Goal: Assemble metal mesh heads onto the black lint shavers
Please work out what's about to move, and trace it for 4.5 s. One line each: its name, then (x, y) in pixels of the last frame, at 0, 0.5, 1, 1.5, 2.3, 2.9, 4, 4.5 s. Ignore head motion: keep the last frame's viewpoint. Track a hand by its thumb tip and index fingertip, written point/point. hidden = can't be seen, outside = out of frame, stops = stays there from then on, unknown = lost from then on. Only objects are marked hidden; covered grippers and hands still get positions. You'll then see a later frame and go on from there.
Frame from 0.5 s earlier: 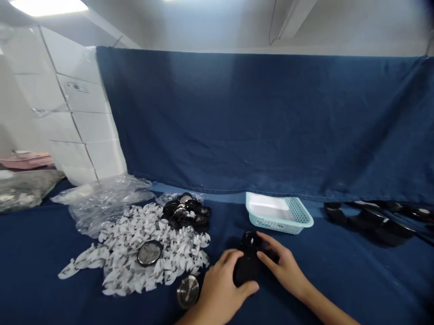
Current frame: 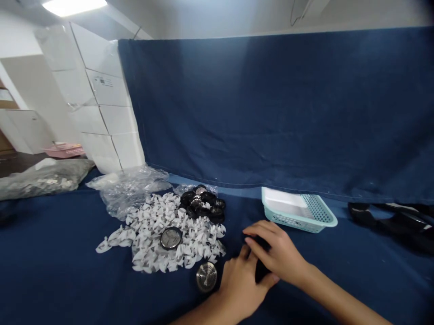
black lint shaver: (261, 265) (264, 258) (265, 260) (264, 256) stops
white plastic blade rotor: hidden hidden (216, 225) (262, 215) (274, 224) (269, 228) stops
left hand: (276, 277)/(264, 251) (270, 275)/(261, 245) (268, 275)/(261, 246) (266, 269)/(261, 249) stops
right hand: (251, 240)/(243, 236) (216, 227)/(207, 228) (212, 226)/(214, 227) (263, 219)/(255, 205) (275, 229)/(273, 219) (274, 232)/(270, 223) (279, 231)/(268, 230) (277, 229)/(271, 233)

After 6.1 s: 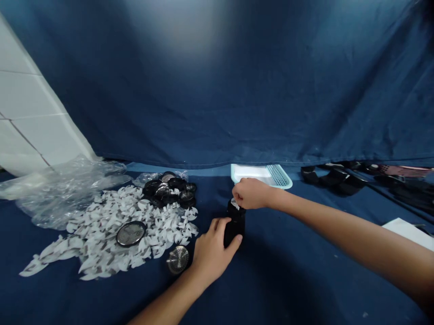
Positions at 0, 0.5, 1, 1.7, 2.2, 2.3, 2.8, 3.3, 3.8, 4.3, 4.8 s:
right hand: (233, 200)/(240, 200) (244, 197)/(235, 203) (246, 197)/(236, 204) (255, 197)/(242, 207) (255, 199)/(235, 201) (257, 199)/(239, 202) (255, 202)/(235, 202) (256, 204)/(235, 205) (252, 201)/(242, 207) (242, 202)/(238, 202) (241, 203)/(238, 204)

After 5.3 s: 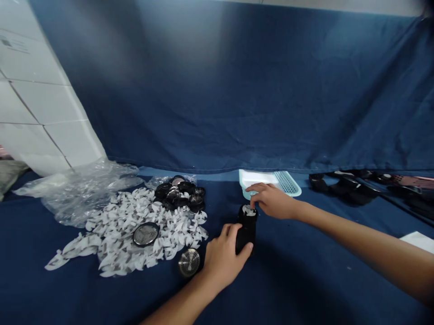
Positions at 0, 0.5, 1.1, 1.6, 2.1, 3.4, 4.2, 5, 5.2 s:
black lint shaver: (247, 231) (246, 231) (247, 232) (247, 232) (246, 234) (269, 278) (307, 299) stops
white plastic blade rotor: (249, 210) (247, 210) (249, 210) (248, 210) (249, 211) (269, 242) (277, 256) stops
white plastic blade rotor: hidden hidden hidden hidden hidden (277, 210) (298, 256) (306, 286) (306, 286)
left hand: (248, 243)/(243, 227) (247, 242)/(241, 227) (248, 243)/(242, 227) (248, 243)/(242, 227) (248, 244)/(242, 228) (277, 301)/(263, 269) (275, 272)/(278, 256) (286, 287)/(295, 281) (288, 288)/(297, 281)
right hand: (263, 203)/(252, 211) (265, 205)/(249, 212) (266, 205)/(252, 209) (268, 206)/(251, 209) (255, 201)/(252, 209) (277, 213)/(273, 199) (301, 263)/(298, 251) (310, 300)/(301, 282) (309, 297)/(300, 281)

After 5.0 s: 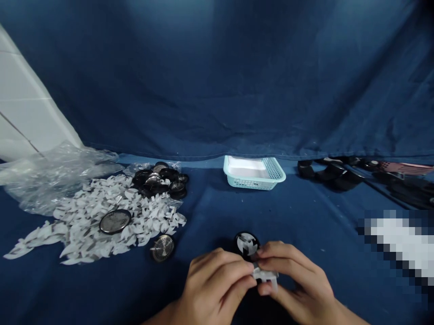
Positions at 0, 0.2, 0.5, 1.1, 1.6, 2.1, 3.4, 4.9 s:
black lint shaver: (252, 293) (252, 293) (252, 293) (252, 293) (252, 293) (252, 293) (252, 293) (271, 251)
round metal mesh head: (162, 247) (162, 247) (162, 247) (162, 247) (162, 247) (162, 247) (161, 255) (242, 244)
white plastic blade rotor: (265, 275) (266, 275) (266, 276) (266, 281) (268, 284) (243, 248) hidden hidden
left hand: (246, 276)/(254, 271) (247, 277)/(256, 271) (262, 296)/(257, 269) (254, 283)/(257, 280) (256, 284)/(259, 277) (224, 257)/(230, 250) (167, 272)/(174, 243) (255, 272)/(259, 237)
right hand: (266, 289)/(262, 271) (267, 286)/(262, 270) (269, 285)/(263, 270) (266, 290)/(262, 274) (270, 293)/(264, 279) (280, 266)/(281, 237) (272, 248)/(267, 241) (254, 273)/(247, 220)

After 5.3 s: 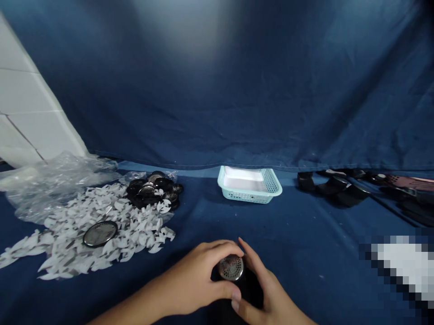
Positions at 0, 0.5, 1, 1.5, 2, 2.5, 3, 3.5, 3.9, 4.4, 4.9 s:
black lint shaver: (247, 289) (249, 290) (252, 291) (257, 296) (261, 293) (260, 318) (255, 319) (256, 313) (263, 303) stops
round metal mesh head: (231, 267) (234, 270) (233, 272) (233, 270) (237, 283) (236, 321) (225, 290) (227, 284) (241, 278) (241, 275) (239, 272)
left hand: (237, 300)/(246, 253) (245, 299)/(248, 249) (245, 311)/(248, 260) (243, 297)/(242, 246) outside/(241, 253) outside/(235, 286) (235, 284)/(234, 283) (243, 292)/(238, 278) (259, 321)/(245, 257) (238, 298)/(250, 255) (248, 304)/(246, 247)
right hand: (239, 304)/(238, 239) (238, 298)/(239, 240) (238, 301)/(242, 244) (259, 270)/(237, 262) (261, 324)/(261, 256) outside/(250, 273) outside/(261, 298) outside/(261, 284) (265, 298)/(259, 255) (263, 269)/(246, 257) (263, 291)/(255, 256)

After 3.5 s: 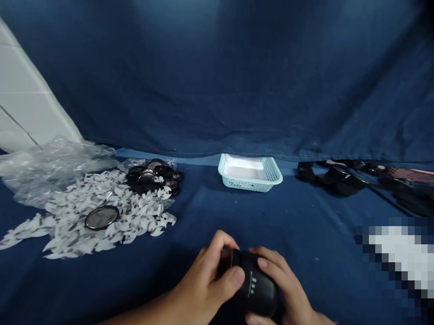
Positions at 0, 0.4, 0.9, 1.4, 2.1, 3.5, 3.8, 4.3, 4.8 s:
black lint shaver: (255, 289) (262, 280) (264, 280) (261, 279) (270, 267) hidden (250, 232) (233, 207) (235, 208)
round metal mesh head: (227, 264) (240, 258) (240, 256) (238, 253) (247, 248) (212, 186) (209, 184) (211, 182) (212, 181)
left hand: (243, 271)/(238, 258) (257, 295)/(245, 240) (237, 276)/(249, 238) (247, 281)/(246, 231) (258, 261)/(254, 245) (218, 205)/(224, 167) (219, 203)/(220, 163) (218, 204)/(225, 164) (221, 197)/(236, 161)
right hand: (251, 320)/(260, 264) (263, 276)/(258, 238) (263, 250)/(246, 240) (261, 269)/(254, 239) (263, 286)/(270, 237) unknown

